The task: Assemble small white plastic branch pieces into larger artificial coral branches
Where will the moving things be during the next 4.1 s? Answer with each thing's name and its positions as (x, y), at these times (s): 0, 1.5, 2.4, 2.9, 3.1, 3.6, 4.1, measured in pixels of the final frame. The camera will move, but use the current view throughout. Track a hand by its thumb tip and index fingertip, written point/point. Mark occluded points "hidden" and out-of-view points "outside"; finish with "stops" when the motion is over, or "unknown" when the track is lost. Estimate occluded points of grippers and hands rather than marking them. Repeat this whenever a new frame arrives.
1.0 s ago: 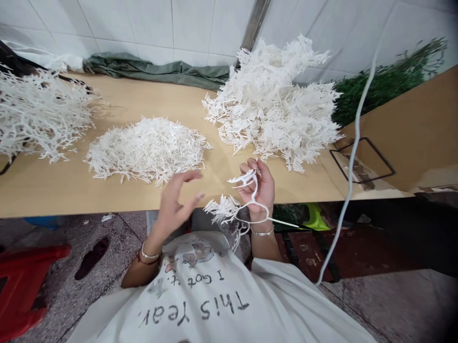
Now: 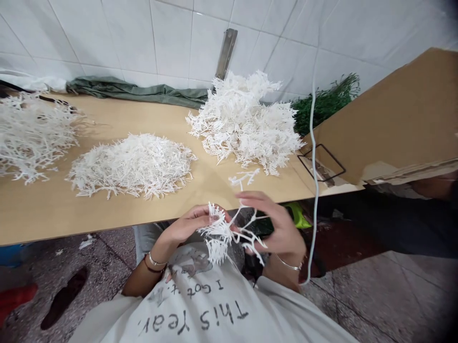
white plastic coral branch: (233, 224) (231, 201) (248, 199) (254, 201) (243, 204) (220, 205) (215, 205)
left hand: (217, 218)/(227, 221) (202, 206)/(219, 209) (207, 245)/(222, 230) (213, 252)/(226, 237) (212, 231)/(221, 235) (205, 212)/(203, 208) (203, 207)/(204, 219)

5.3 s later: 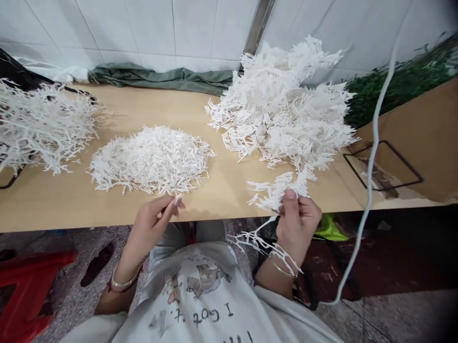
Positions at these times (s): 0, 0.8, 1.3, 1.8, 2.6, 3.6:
white plastic coral branch: (276, 212) (235, 209) (232, 221) (250, 208) (219, 195) (233, 252)
left hand: (176, 204)/(178, 215) (176, 183)/(180, 181) (207, 240)/(205, 260) (155, 205)/(157, 207) (209, 197)/(202, 198) (108, 187)/(128, 184)
right hand: (289, 193)/(289, 213) (234, 196)/(239, 212) (227, 219)/(230, 227) (243, 205)/(245, 206) (211, 198)/(221, 207) (227, 252)/(238, 272)

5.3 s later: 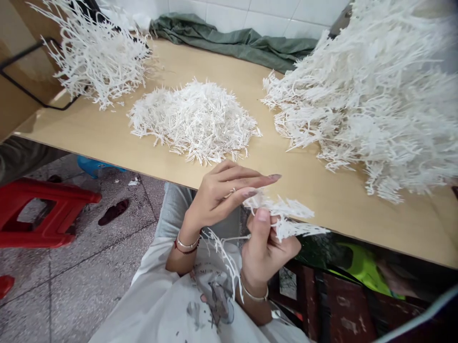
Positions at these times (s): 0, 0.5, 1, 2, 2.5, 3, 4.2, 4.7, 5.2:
white plastic coral branch: (268, 219) (255, 251) (277, 241) (285, 187) (252, 193) (295, 189) (257, 172) (237, 179) (236, 207)
left hand: (254, 189)/(279, 182) (214, 184)/(250, 172) (206, 138)/(219, 131) (253, 143)/(291, 125) (216, 138)/(260, 108) (191, 98)/(200, 102) (249, 120)/(275, 129) (214, 104)/(267, 110) unknown
right hand: (252, 214)/(246, 217) (234, 253)/(237, 272) (270, 230)/(267, 254) (280, 180)/(274, 210) (235, 191)/(235, 214) (283, 177)/(285, 216) (238, 174)/(252, 200) (226, 202)/(261, 216) (247, 214)/(276, 245)

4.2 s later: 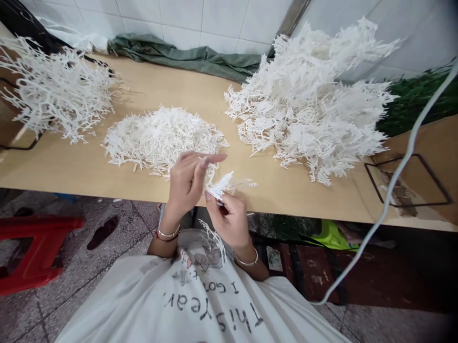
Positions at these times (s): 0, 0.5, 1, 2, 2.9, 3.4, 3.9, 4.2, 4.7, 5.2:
white plastic coral branch: (218, 195) (200, 210) (205, 227) (234, 204) (220, 196) (213, 219) (220, 204) (220, 200) (226, 193) (225, 193)
left hand: (205, 162)/(226, 162) (174, 172)/(210, 165) unknown
right hand: (206, 197)/(220, 214) (199, 223)/(224, 229) (210, 233)/(234, 248) (238, 193)/(247, 215) (219, 193)/(229, 214) (216, 218)/(236, 238) (216, 199)/(234, 221) (218, 195)/(232, 219) (222, 191)/(234, 213) (220, 192)/(231, 212)

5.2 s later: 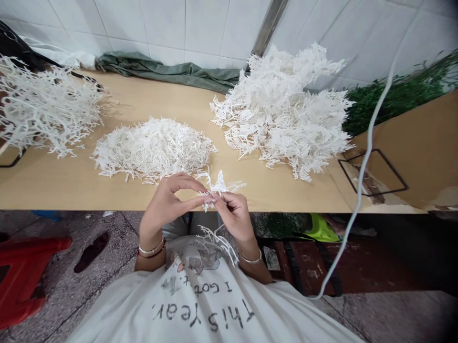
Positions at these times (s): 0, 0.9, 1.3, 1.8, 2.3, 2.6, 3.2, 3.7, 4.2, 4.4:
white plastic coral branch: (217, 195) (214, 201) (211, 200) (211, 199) (208, 199) (214, 202) (220, 196) (214, 200) (215, 195) (212, 195)
left hand: (209, 198)/(207, 195) (173, 150)/(172, 145) (184, 154)/(180, 147) (204, 180)/(208, 169) (194, 170)/(199, 169) (154, 147)/(155, 146) (180, 159)/(175, 150) (180, 155)/(175, 149) (208, 197)/(210, 186) (204, 197)/(201, 192)
right hand: (212, 195)/(224, 213) (208, 199)/(225, 216) (205, 198)/(222, 215) (202, 201)/(219, 216) (201, 204)/(220, 218) (208, 205)/(226, 222) (223, 191)/(221, 208) (208, 199)/(220, 217) (201, 199)/(209, 212) (201, 200)/(209, 213)

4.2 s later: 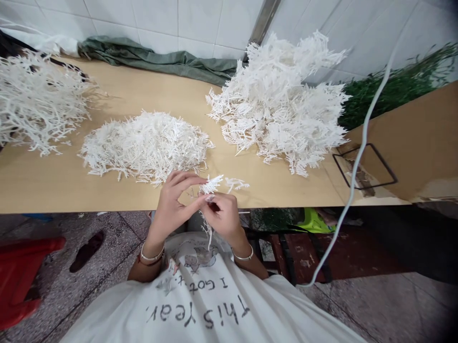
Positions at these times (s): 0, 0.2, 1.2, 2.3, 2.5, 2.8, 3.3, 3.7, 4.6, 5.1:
white plastic coral branch: (213, 193) (210, 194) (196, 227) (234, 221) (242, 214) (251, 200) (230, 190) (216, 205) (216, 222) (220, 223)
left hand: (207, 196)/(208, 185) (202, 196)/(199, 191) (178, 200)/(161, 219) (187, 195)/(189, 210) (192, 187)/(193, 196) (187, 163)/(183, 165) (190, 164)/(195, 153) (208, 203)/(219, 195) (204, 219)/(192, 217) (177, 221)/(173, 228)
right hand: (199, 199)/(207, 211) (199, 200)/(208, 213) (199, 230)/(224, 231) (245, 217)/(247, 231) (256, 210)/(255, 226) (255, 191)/(260, 213) (222, 196)/(237, 209) (211, 214)/(228, 223) (213, 232)/(233, 233) (223, 229)/(237, 233)

